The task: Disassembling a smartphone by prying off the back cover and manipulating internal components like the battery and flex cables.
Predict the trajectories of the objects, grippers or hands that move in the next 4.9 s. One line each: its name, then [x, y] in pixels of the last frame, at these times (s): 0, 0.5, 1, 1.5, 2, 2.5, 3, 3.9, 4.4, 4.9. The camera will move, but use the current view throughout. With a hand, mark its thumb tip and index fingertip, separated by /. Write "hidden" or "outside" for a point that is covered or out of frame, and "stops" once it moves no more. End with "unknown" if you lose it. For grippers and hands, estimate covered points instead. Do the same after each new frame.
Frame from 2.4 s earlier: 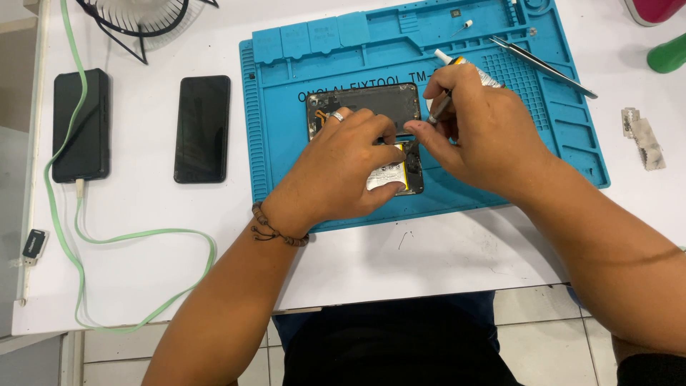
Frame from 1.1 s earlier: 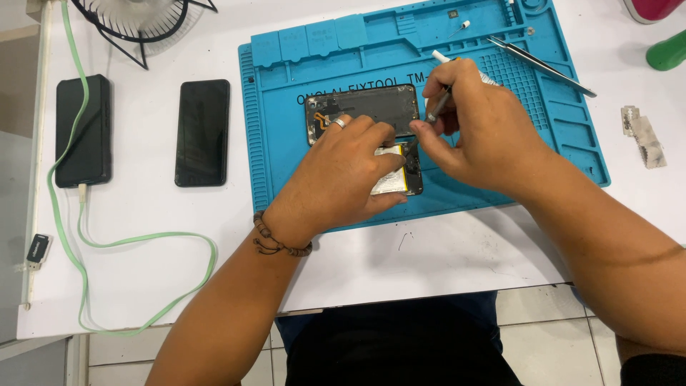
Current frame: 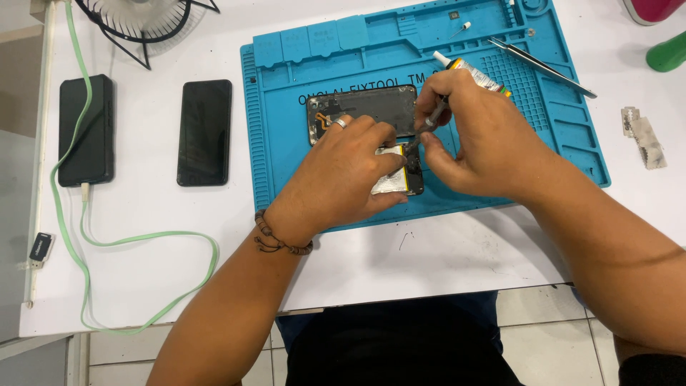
gray precision screwdriver: [433, 117] [433, 119] [431, 122] [434, 119] [443, 113] [447, 123] [445, 119] [437, 129] [439, 126] [440, 121]
left hand: [403, 202]/[393, 168] [404, 202]/[394, 168] [403, 201]/[393, 168] [404, 202]/[389, 166] [410, 162]/[403, 147] [355, 111]/[352, 115] [402, 166]/[390, 152] [411, 200]/[410, 164] stops
right hand: [430, 139]/[426, 107] [429, 139]/[423, 111] [433, 140]/[424, 112] [429, 144]/[426, 111] [420, 127]/[446, 89] [432, 132]/[442, 100] [427, 126]/[442, 97] [437, 149]/[429, 119] [443, 144]/[435, 112] [440, 141]/[438, 107]

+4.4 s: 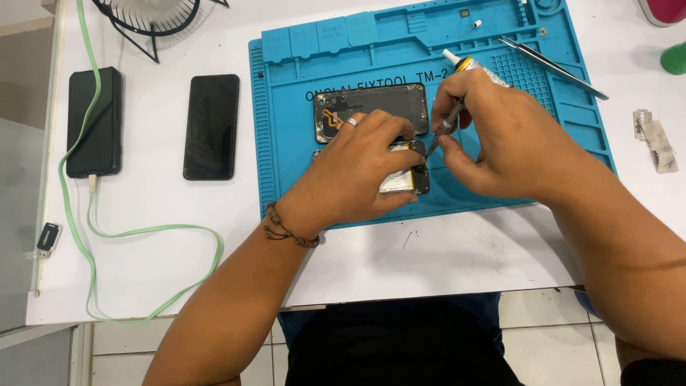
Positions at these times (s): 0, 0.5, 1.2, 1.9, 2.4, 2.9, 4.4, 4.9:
right hand: [450, 143]/[443, 111] [447, 140]/[447, 105] [422, 133]/[455, 98] [444, 136]/[446, 112] [453, 143]/[446, 110] [447, 133]/[459, 98] [421, 146]/[448, 118] [422, 153]/[444, 112]

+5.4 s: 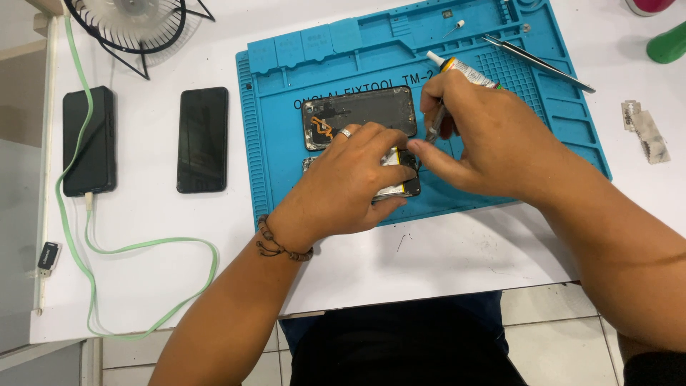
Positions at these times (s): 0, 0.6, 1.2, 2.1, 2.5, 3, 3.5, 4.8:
gray precision screwdriver: [434, 130] [438, 129] [439, 128] [439, 129] [437, 131] [450, 118] [442, 132] [418, 174]
left hand: [406, 200]/[408, 176] [406, 199]/[409, 178] [405, 201]/[411, 177] [406, 199]/[409, 178] [405, 202]/[407, 175] [415, 171]/[412, 160] [350, 108]/[350, 107] [398, 201]/[393, 161]
right hand: [416, 148]/[429, 113] [410, 142]/[439, 109] [423, 142]/[435, 117] [411, 145]/[439, 109] [409, 150]/[434, 107] [439, 129]/[457, 93] [429, 145]/[442, 113] [404, 185]/[407, 166]

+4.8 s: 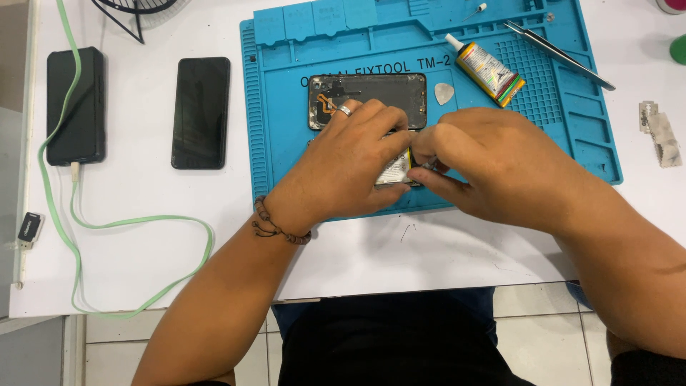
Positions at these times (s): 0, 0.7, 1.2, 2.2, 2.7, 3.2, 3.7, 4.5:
gray precision screwdriver: [432, 163] [441, 144] [439, 146] [443, 139] [445, 135] [442, 139] [451, 132] [471, 107]
left hand: [405, 191]/[404, 149] [409, 181]/[406, 148] [406, 183]/[410, 151] [399, 182]/[405, 164] [407, 178]/[412, 179] [404, 175]/[407, 164] [409, 181]/[409, 165] [364, 106]/[369, 93]
right hand: [416, 174]/[422, 154] [433, 158]/[441, 138] [432, 156]/[438, 142] [435, 152]/[440, 128] [444, 153]/[441, 127] [438, 164]/[436, 132] [438, 149]/[449, 119] [458, 114]/[480, 83]

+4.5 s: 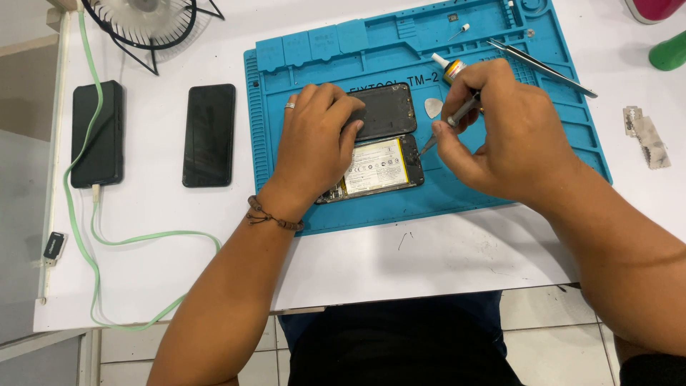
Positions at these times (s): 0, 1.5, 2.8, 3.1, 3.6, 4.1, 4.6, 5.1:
gray precision screwdriver: [453, 119] [433, 153] [434, 143] [438, 139] stops
left hand: [357, 122]/[361, 110] [400, 194]/[403, 159] [395, 185]/[401, 182] [397, 187]/[399, 187] [400, 189]/[402, 186] stops
right hand: [442, 125]/[459, 97] [430, 170]/[434, 154] [429, 166]/[431, 137] [430, 156]/[434, 136] [430, 154]/[436, 134] [425, 149]/[441, 126] [426, 157]/[436, 134] [426, 157]/[435, 132]

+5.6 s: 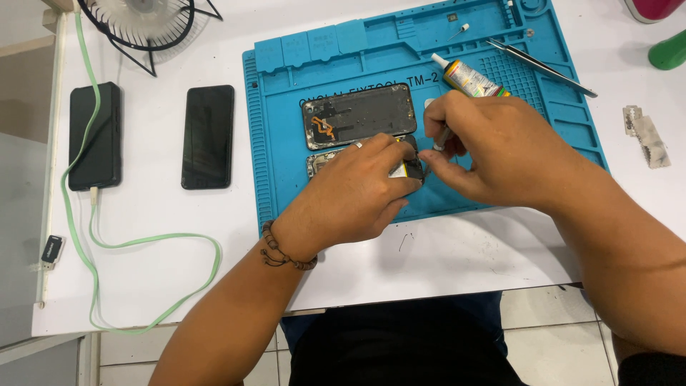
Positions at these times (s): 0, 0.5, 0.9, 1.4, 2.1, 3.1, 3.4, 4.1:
gray precision screwdriver: [439, 143] [440, 142] [440, 142] [440, 141] [437, 145] [441, 141] [449, 130] [462, 120]
left hand: [402, 194]/[405, 189] [402, 196]/[406, 189] [405, 198]/[407, 187] [404, 199]/[407, 188] [405, 204]/[412, 185] [412, 205]/[411, 182] [420, 182]/[414, 171] [376, 147]/[376, 147]
right hand: [430, 157]/[436, 133] [424, 159]/[436, 129] [415, 158]/[437, 120] [414, 157]/[439, 119] [437, 164]/[433, 141] [435, 158]/[438, 131] [436, 141]/[456, 109] [453, 121]/[472, 95]

